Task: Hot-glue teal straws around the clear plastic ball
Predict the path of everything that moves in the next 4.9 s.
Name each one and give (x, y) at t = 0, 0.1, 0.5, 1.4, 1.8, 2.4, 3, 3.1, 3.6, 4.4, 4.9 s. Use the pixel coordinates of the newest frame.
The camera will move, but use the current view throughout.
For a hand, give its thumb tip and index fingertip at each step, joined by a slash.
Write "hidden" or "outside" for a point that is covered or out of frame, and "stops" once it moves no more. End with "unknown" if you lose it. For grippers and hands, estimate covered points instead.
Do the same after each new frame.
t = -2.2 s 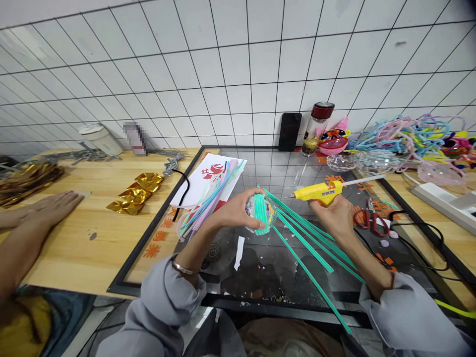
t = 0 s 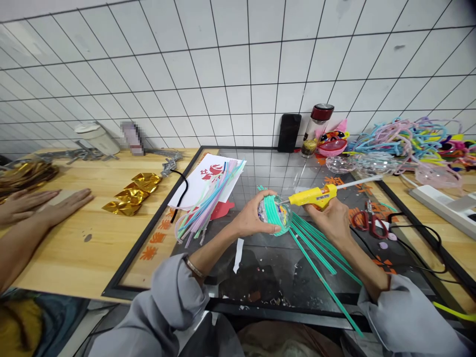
right hand: (306, 204)/(316, 210) (306, 204)/(316, 210) (306, 204)/(317, 212) (308, 206)/(318, 211) (310, 205)/(319, 210) (311, 207)/(321, 210) (305, 205)/(313, 210) (303, 205)/(313, 210) (306, 214)/(318, 219) (307, 213)/(315, 217) (308, 218)/(317, 221)

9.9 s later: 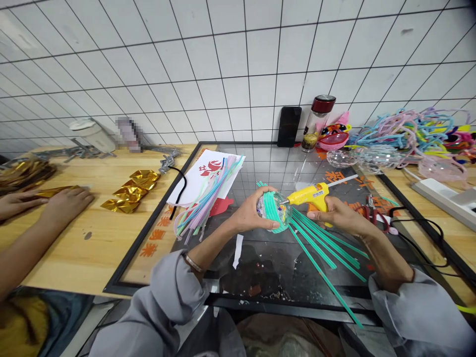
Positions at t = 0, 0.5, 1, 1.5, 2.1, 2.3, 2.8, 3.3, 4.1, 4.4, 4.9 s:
left hand: (279, 229)/(276, 194) (279, 227)/(276, 193) (279, 225)/(274, 192) (279, 224)/(274, 192) (278, 223)/(273, 191) (278, 223)/(273, 191) (277, 223)/(273, 192) (278, 224)/(274, 191) (277, 219)/(271, 189) stops
right hand: (305, 218)/(314, 216) (305, 218)/(315, 217) (303, 214)/(312, 217) (305, 217)/(313, 218) (308, 213)/(318, 215) (308, 214)/(320, 216) (305, 216)/(319, 215) (304, 216)/(316, 216) (305, 210)/(316, 216) (303, 209)/(317, 218) (308, 200)/(327, 218)

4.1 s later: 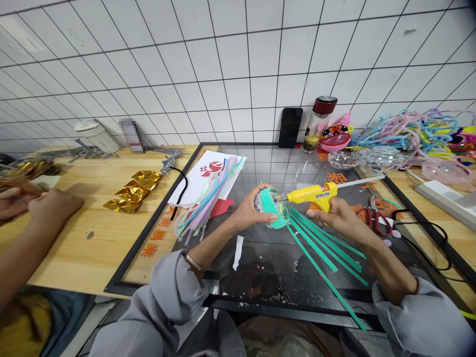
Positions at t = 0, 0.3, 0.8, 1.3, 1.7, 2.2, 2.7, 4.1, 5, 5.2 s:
yellow hot glue gun: (315, 194) (315, 195) (322, 193) (318, 200) (316, 207) (318, 204) (314, 204) (318, 194) stops
right hand: (306, 211)/(317, 218) (304, 210)/(318, 219) (309, 202)/(328, 220) (306, 208)/(314, 216) (317, 205)/(316, 209) (319, 204)/(316, 208) (312, 208)/(311, 210) (309, 215)/(320, 216) stops

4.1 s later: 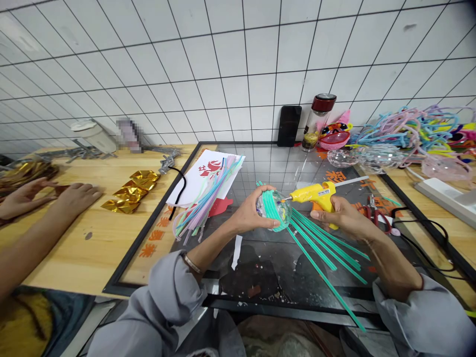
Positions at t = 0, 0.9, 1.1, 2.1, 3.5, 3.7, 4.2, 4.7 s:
yellow hot glue gun: (317, 192) (316, 196) (317, 196) (313, 206) (319, 187) (317, 188) stops
left hand: (279, 227)/(275, 192) (281, 227)/(276, 193) (280, 226)/(275, 193) (278, 214)/(266, 187) (278, 221)/(270, 190) (279, 224)/(273, 192) stops
right hand: (308, 214)/(319, 215) (306, 217)/(319, 216) (307, 216)/(320, 216) (312, 208)/(314, 212) (319, 191)/(331, 203) (322, 194)/(327, 203) (291, 200)/(288, 201) (286, 199)/(286, 202)

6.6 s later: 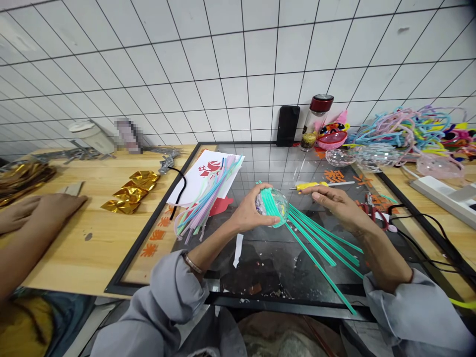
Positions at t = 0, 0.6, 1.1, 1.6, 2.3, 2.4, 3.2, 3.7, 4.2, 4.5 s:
clear plastic ball with teal strips: (271, 206) (271, 207) (272, 207) (271, 207) (272, 211) (271, 210) (258, 196) (264, 207) (266, 211) (267, 210)
long teal straw: hidden hidden hidden hidden hidden hidden (325, 240) (311, 226) (354, 217) (381, 189)
left hand: (279, 222)/(273, 190) (279, 222)/(272, 190) (279, 222)/(272, 190) (278, 222)/(272, 191) (278, 227)/(274, 192) (278, 227)/(274, 192) (265, 210)/(258, 179) (269, 223)/(268, 189) (270, 226)/(270, 192) (271, 228)/(269, 191)
right hand: (309, 196)/(304, 197) (313, 202)/(307, 183) (303, 193)/(314, 203) (306, 203)/(317, 206) (324, 185)/(326, 195) (321, 186)/(324, 197) (290, 201)/(287, 204) (288, 192)/(286, 193) (323, 179)/(321, 168) (322, 176)/(312, 178)

